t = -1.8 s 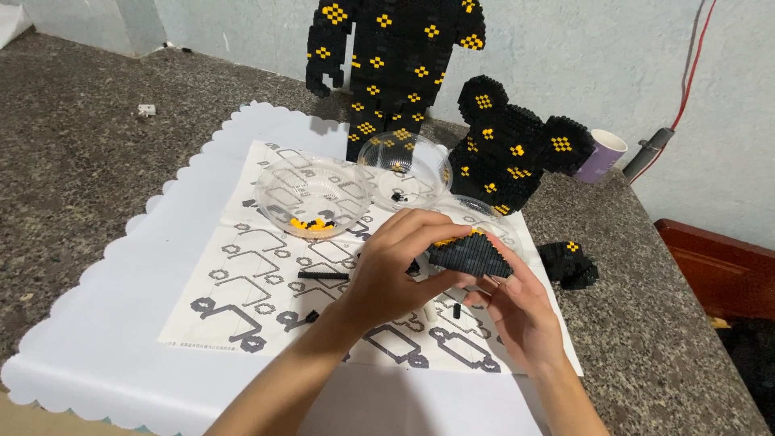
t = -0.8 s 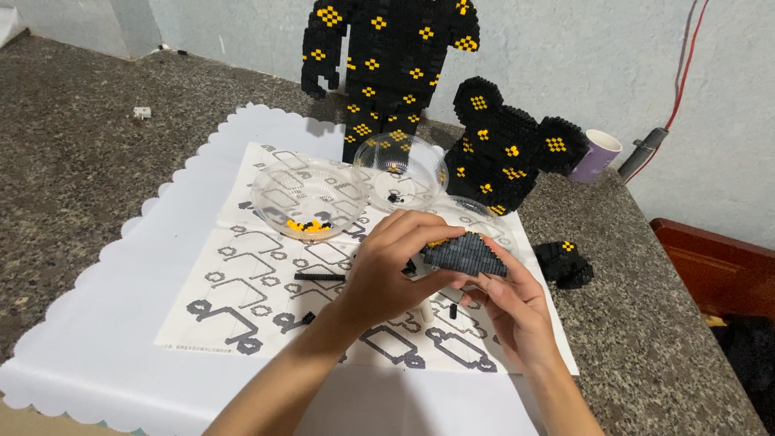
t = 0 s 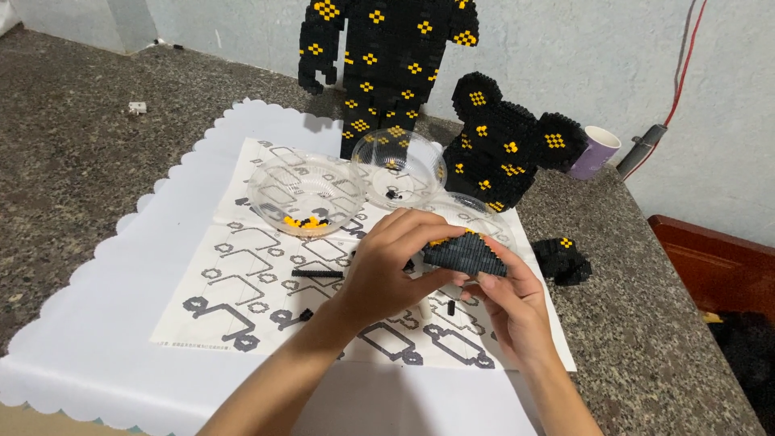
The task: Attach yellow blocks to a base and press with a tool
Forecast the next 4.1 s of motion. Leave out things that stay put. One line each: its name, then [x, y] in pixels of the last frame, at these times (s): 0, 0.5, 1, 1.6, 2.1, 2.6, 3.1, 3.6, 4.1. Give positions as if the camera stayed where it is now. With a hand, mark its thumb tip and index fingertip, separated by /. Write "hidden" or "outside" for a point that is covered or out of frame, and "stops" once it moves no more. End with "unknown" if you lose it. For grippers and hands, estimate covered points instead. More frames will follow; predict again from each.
black and yellow block assembly: [465, 254] [457, 251] [453, 256] [453, 258] [463, 271] [530, 237] [525, 236] stops
clear plastic bowl of black blocks: [469, 222] [469, 222] [469, 222] [469, 222] [469, 222] [469, 222] [469, 222] [456, 240] [454, 247]
left hand: [467, 275]/[461, 233] [462, 262]/[450, 223] [460, 256]/[454, 232] [457, 251]/[450, 233] [474, 275]/[469, 225] [461, 276]/[456, 265] [453, 319]/[454, 316] [461, 276]/[450, 276] [452, 286]/[440, 287]
right hand: [483, 280]/[484, 240] [480, 275]/[463, 269] [479, 275]/[461, 264] [478, 275]/[460, 264] [515, 258]/[457, 255] [557, 246]/[527, 241] [552, 248]/[526, 241] [558, 249]/[524, 242] [557, 245]/[518, 236]

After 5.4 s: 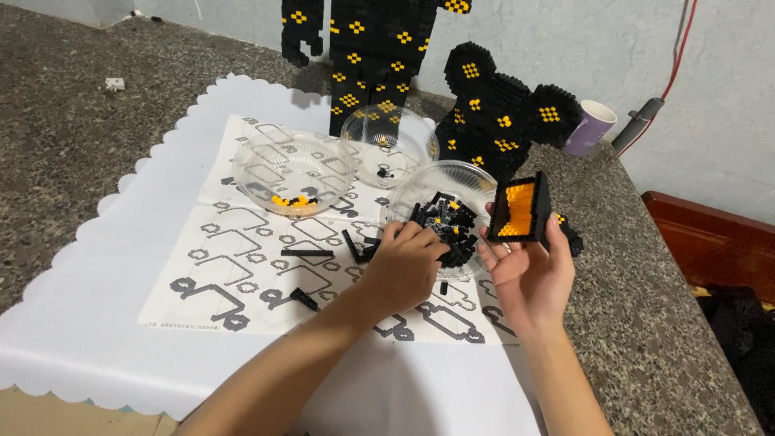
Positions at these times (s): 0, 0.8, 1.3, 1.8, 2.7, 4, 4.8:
black and yellow block assembly: [519, 210] [487, 216] [485, 234] [488, 233] [488, 234] [487, 238] [500, 224]
clear plastic bowl of black blocks: [446, 219] [442, 202] stops
left hand: [436, 261]/[444, 253] [441, 220]/[446, 204] [458, 251]/[462, 239] [459, 256]/[464, 255] [461, 257]/[462, 255] [457, 260]/[465, 254] [410, 273]/[393, 263]
right hand: [556, 218]/[511, 214] [498, 233]/[484, 206] [472, 263]/[490, 207] [479, 264]/[502, 202] [485, 266]/[504, 201] [476, 269]/[504, 204] [503, 241]/[494, 219]

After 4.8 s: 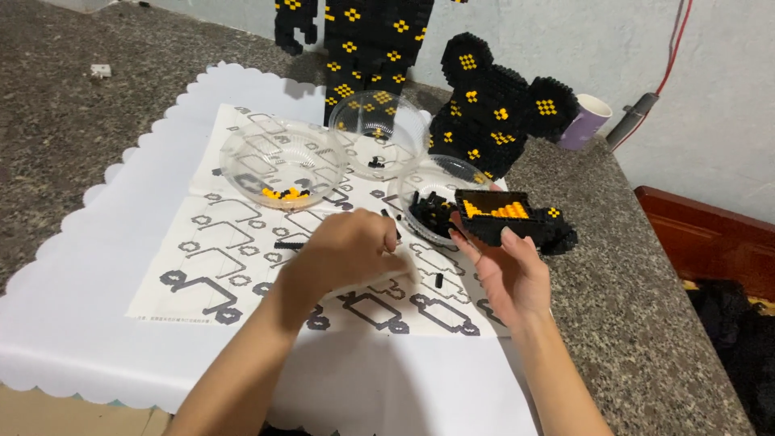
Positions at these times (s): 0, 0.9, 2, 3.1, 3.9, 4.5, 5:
black and yellow block assembly: [496, 217] [477, 223] [470, 228] [477, 218] [469, 223] [464, 221] [473, 221]
small white hammer tool: hidden [445, 213] [403, 211] [426, 211] [427, 194] [427, 195] [439, 217]
left hand: [406, 266]/[389, 255] [429, 221]/[433, 222] [441, 229]/[438, 211] [447, 245]/[451, 222] [424, 203]/[422, 232] [424, 211]/[420, 242] [435, 226]/[431, 257]
right hand: [500, 234]/[491, 212] [480, 242]/[479, 229] [505, 226]/[463, 216] [457, 239]/[473, 207] [449, 240]/[467, 219] [450, 244]/[468, 216] [457, 245]/[472, 218]

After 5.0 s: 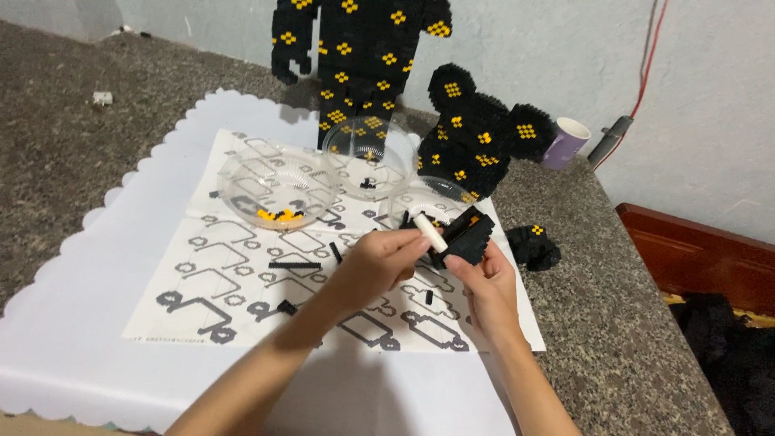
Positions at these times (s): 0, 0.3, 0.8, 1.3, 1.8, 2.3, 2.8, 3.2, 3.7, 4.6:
black and yellow block assembly: [461, 237] [480, 231] [475, 237] [475, 238] [505, 223] [506, 219] [499, 224] [474, 229] [466, 240] [466, 232]
small white hammer tool: [429, 234] [408, 229] [407, 288] stops
clear plastic bowl of black blocks: [435, 216] [435, 216] [435, 216] [435, 216] [435, 216] [447, 231] stops
left hand: [425, 242]/[422, 271] [407, 227]/[411, 244] [405, 299]/[400, 287] [431, 265]/[428, 255] [426, 240]/[431, 232] [419, 259]/[412, 266] [273, 224]/[280, 207] [279, 213]/[288, 210] [293, 213]/[297, 206] [280, 182]/[288, 167]
right hand: [447, 260]/[460, 234] [491, 246]/[469, 221] [494, 258]/[457, 220] [467, 264]/[465, 214] [482, 238]/[505, 204] [483, 233]/[522, 208] [472, 236]/[508, 218] [455, 251]/[483, 215] [454, 269]/[459, 219] [463, 261]/[458, 234]

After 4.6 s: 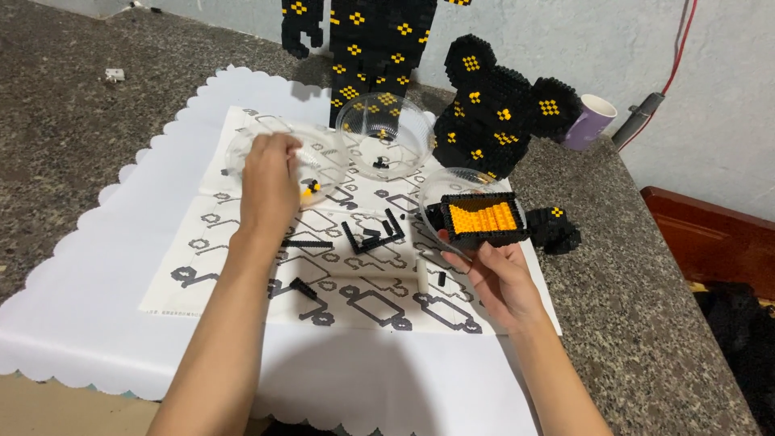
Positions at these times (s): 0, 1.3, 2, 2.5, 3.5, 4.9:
left hand: [290, 165]/[298, 149] [438, 232]/[450, 224] [449, 244]/[451, 235] [446, 246]/[448, 244] [441, 240]/[443, 242] [445, 237]/[449, 222]
right hand: [479, 249]/[474, 221] [471, 254]/[472, 226] [478, 252]/[487, 201] [478, 253]/[501, 193] [472, 252]/[477, 222] [473, 240]/[467, 234]

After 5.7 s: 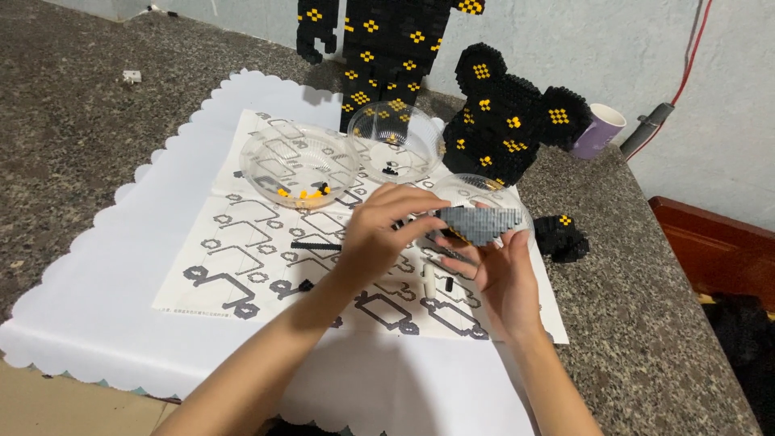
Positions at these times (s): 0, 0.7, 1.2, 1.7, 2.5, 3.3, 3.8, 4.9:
black and yellow block assembly: [478, 224] [475, 231] [481, 233] [454, 228] [478, 225] [480, 248] [473, 232] [473, 219]
left hand: [441, 221]/[447, 206] [450, 238]/[458, 207] [446, 231]/[449, 222] [430, 208]/[439, 211] [442, 242]/[447, 233] [453, 251]/[464, 219] [451, 245]/[455, 215] [457, 240]/[459, 215]
right hand: [527, 232]/[474, 207] [511, 238]/[474, 204] [516, 235]/[463, 212] [496, 232]/[476, 208] [516, 223]/[489, 219] [487, 248]/[466, 247] [546, 228]/[452, 233] [501, 244]/[467, 226]

